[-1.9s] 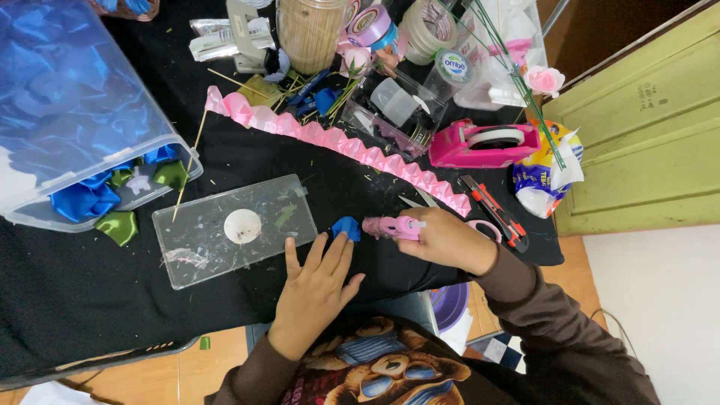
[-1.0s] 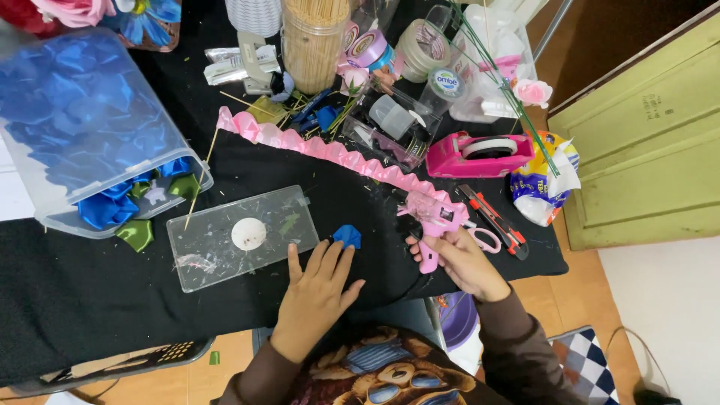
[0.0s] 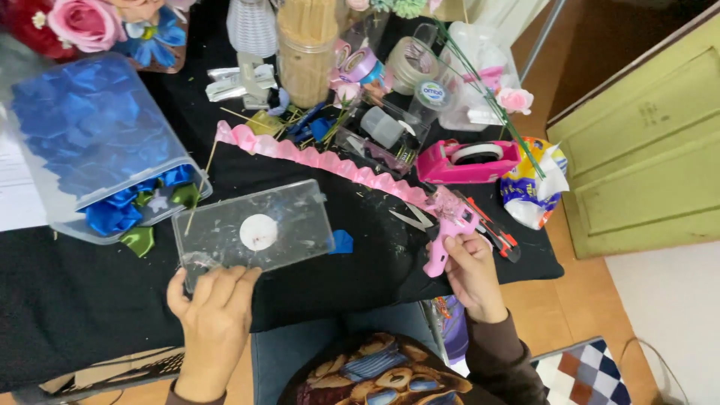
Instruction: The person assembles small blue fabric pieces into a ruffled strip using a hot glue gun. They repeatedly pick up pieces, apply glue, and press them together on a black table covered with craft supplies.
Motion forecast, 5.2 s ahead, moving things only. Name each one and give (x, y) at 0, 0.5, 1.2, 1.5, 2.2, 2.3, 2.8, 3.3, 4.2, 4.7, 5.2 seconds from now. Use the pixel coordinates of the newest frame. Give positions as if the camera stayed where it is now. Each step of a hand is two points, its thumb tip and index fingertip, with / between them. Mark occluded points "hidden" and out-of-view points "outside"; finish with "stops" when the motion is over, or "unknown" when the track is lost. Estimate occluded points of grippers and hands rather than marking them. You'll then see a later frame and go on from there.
pink hot glue gun: (451, 223) (473, 244) (434, 237) stops
clear rectangular plastic lid: (254, 234) (413, 240) (406, 233) stops
folded blue satin petal: (340, 242) (340, 242) (340, 242) (340, 242) (340, 242) (340, 242) (340, 242) (344, 243) (321, 250) (301, 273) (301, 274)
folded blue satin petal: (110, 216) (110, 216) (110, 216) (110, 216) (169, 245) (177, 249) (221, 271) (385, 243) (423, 243) (339, 268) (323, 270)
left hand: (240, 283)/(257, 271) (396, 265)/(399, 278) (387, 273)/(399, 266) (280, 250)/(284, 236) (117, 219)/(106, 198) (112, 221)/(120, 221) (225, 277)/(222, 272) (347, 258)/(344, 249) (305, 257)/(302, 258) (293, 284)/(292, 278) (297, 294)/(298, 282)
right hand: (446, 239)/(439, 237) (469, 261)/(488, 230) (431, 251)/(435, 217) (466, 231)/(467, 212) (440, 237)/(435, 232) (438, 243)/(434, 234) (392, 266)/(388, 256) (386, 242)/(386, 244) (420, 249)/(416, 239) (347, 270)/(341, 253) (328, 268)/(327, 253)

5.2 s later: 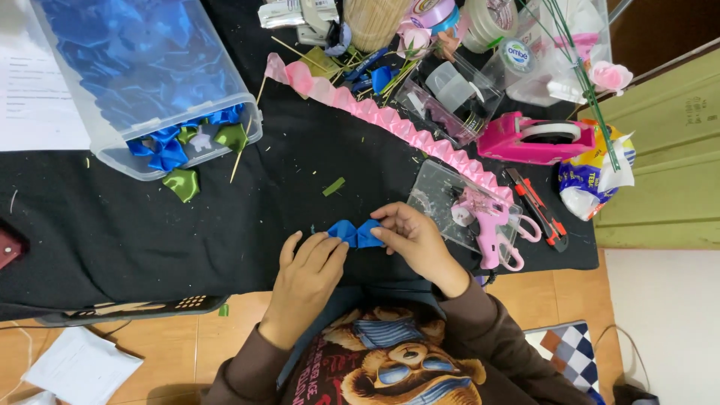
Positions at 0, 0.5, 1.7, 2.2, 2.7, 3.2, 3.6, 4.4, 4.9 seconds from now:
folded blue satin petal: (342, 234) (342, 234) (341, 232) (341, 232) (341, 233) (339, 234) (334, 235) (275, 228) (275, 228)
folded blue satin petal: (369, 234) (366, 234) (367, 232) (367, 232) (368, 235) (368, 235) (364, 236) (357, 235) (299, 225)
left hand: (343, 256)/(347, 245) (341, 255)/(355, 244) (332, 259)/(357, 235) (336, 262)/(360, 241) (338, 257)/(358, 235) (363, 264)/(359, 237) (363, 267)/(357, 237) (197, 131)/(182, 110) (174, 118)/(168, 95)
right hand: (375, 232)/(373, 216) (370, 234)/(370, 220) (382, 260)/(372, 245) (379, 265)/(375, 242) (382, 261)/(376, 242) (378, 268)/(373, 243) (375, 268)/(371, 246) (343, 237)/(330, 206) (331, 231)/(321, 196)

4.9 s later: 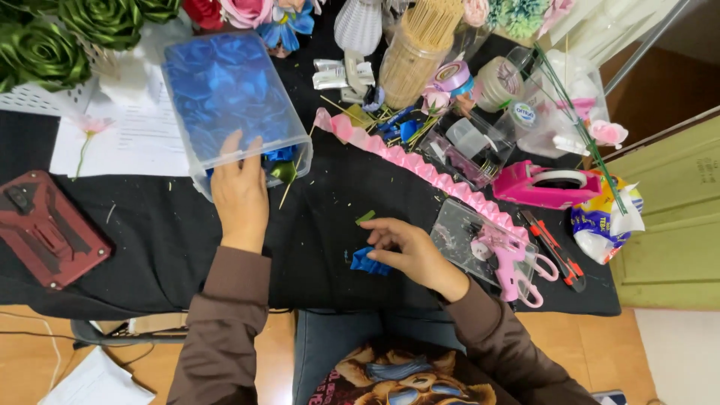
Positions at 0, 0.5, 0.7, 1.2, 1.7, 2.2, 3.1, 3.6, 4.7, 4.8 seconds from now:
pink hot glue gun: (504, 254) (504, 254) (504, 254) (504, 254) (504, 254) (504, 254) (506, 251) (526, 253) (426, 257) (426, 257)
folded blue satin petal: (362, 260) (362, 260) (362, 260) (362, 260) (320, 251) (336, 263) (361, 256) (354, 256) stops
folded blue satin petal: (380, 264) (380, 264) (380, 264) (380, 264) (344, 250) (358, 254) (384, 257) (375, 257) stops
folded blue satin petal: hidden hidden hidden (394, 256) (413, 269) (407, 263) stops
left hand: (253, 156)/(254, 138) (259, 154)/(261, 148) (252, 175)/(258, 164) (378, 261)/(379, 246) (333, 251)/(324, 232) (352, 258)/(346, 243) (396, 302)/(384, 274) (394, 299)/(379, 266) (391, 294)/(376, 265) (390, 294)/(375, 266)
right hand: (369, 256)/(362, 225) (334, 241)/(322, 222) (370, 257)/(360, 243) (394, 264)/(390, 233) (411, 266)/(410, 259) (516, 265)/(523, 266) (503, 275)/(527, 268) (515, 270)/(497, 252) (425, 275)/(452, 276) (425, 277)/(453, 279)

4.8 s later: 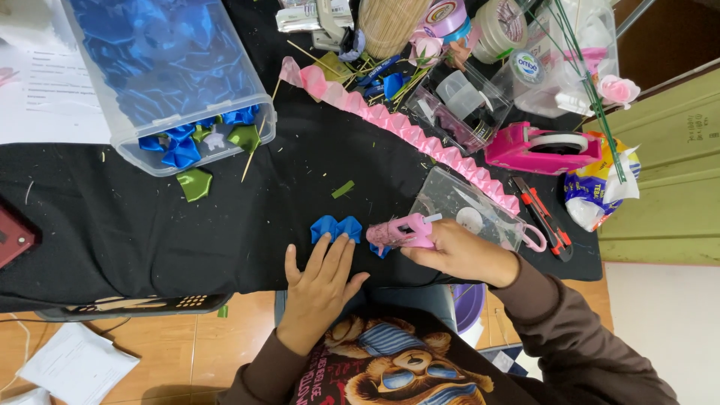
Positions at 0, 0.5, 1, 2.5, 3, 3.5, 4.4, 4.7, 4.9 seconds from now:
pink hot glue gun: (406, 231) (403, 232) (403, 233) (395, 232) (442, 218) (483, 228) stops
folded blue satin petal: (380, 247) (380, 247) (380, 247) (380, 247) (380, 247) (380, 247) (386, 228) (392, 233) (381, 237)
right hand: (405, 253)/(435, 254) (404, 252)/(420, 255) (404, 251)/(437, 256) (397, 250)/(406, 241) (427, 235)/(449, 276) (470, 240)/(497, 252) (389, 229)/(387, 222) (392, 239)/(385, 213) (381, 239)/(373, 220)

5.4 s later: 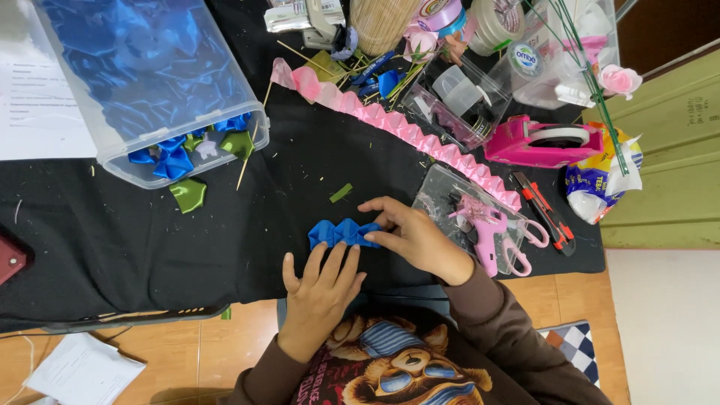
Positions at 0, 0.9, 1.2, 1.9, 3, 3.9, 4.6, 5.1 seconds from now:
left hand: (361, 270)/(354, 250) (363, 268)/(359, 242) (362, 268)/(360, 244) (357, 264)/(354, 257) (349, 259)/(341, 261) (349, 260)/(340, 257) (264, 226)/(266, 222) (186, 159)/(195, 165)
right hand: (368, 235)/(360, 209) (381, 235)/(361, 226) (384, 232)/(363, 224) (396, 241)/(373, 230) (389, 242)/(368, 220) (390, 248)/(367, 234) (434, 243)/(432, 243) (439, 245)/(436, 239)

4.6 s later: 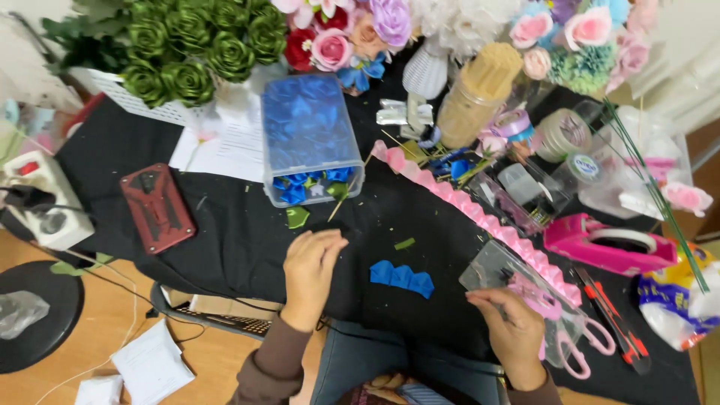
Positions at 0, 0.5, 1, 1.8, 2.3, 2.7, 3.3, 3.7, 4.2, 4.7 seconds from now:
pink hot glue gun: (536, 300) (536, 300) (536, 300) (536, 300) (536, 300) (536, 300) (533, 304) (574, 304) (489, 297) (482, 296)
folded blue satin petal: (382, 272) (382, 272) (382, 272) (381, 268) (377, 269) (373, 272) (373, 277) (366, 273) (374, 274) (377, 276)
folded blue satin petal: (422, 285) (422, 285) (422, 285) (422, 282) (419, 273) (417, 274) (414, 276) (407, 280) (415, 282) (414, 281)
folded blue satin petal: hidden hidden (391, 261) (503, 297) (457, 303) (449, 300) stops
left hand: (341, 243)/(343, 241) (300, 193)/(304, 198) (383, 263)/(386, 255) (403, 289)/(403, 256) (382, 275)/(386, 269) (432, 323)/(427, 296) (368, 275)/(370, 274) (370, 278)/(371, 261) (397, 299)/(412, 283) (407, 287)/(412, 280)
right hand: (475, 296)/(473, 297) (479, 299)/(478, 294) (443, 310)/(444, 308) (502, 294)/(507, 280) (458, 300)/(463, 283) (500, 303)/(508, 303) (526, 321)/(557, 322) (559, 325)/(560, 323) (477, 318)/(466, 311) (472, 320)/(469, 313)

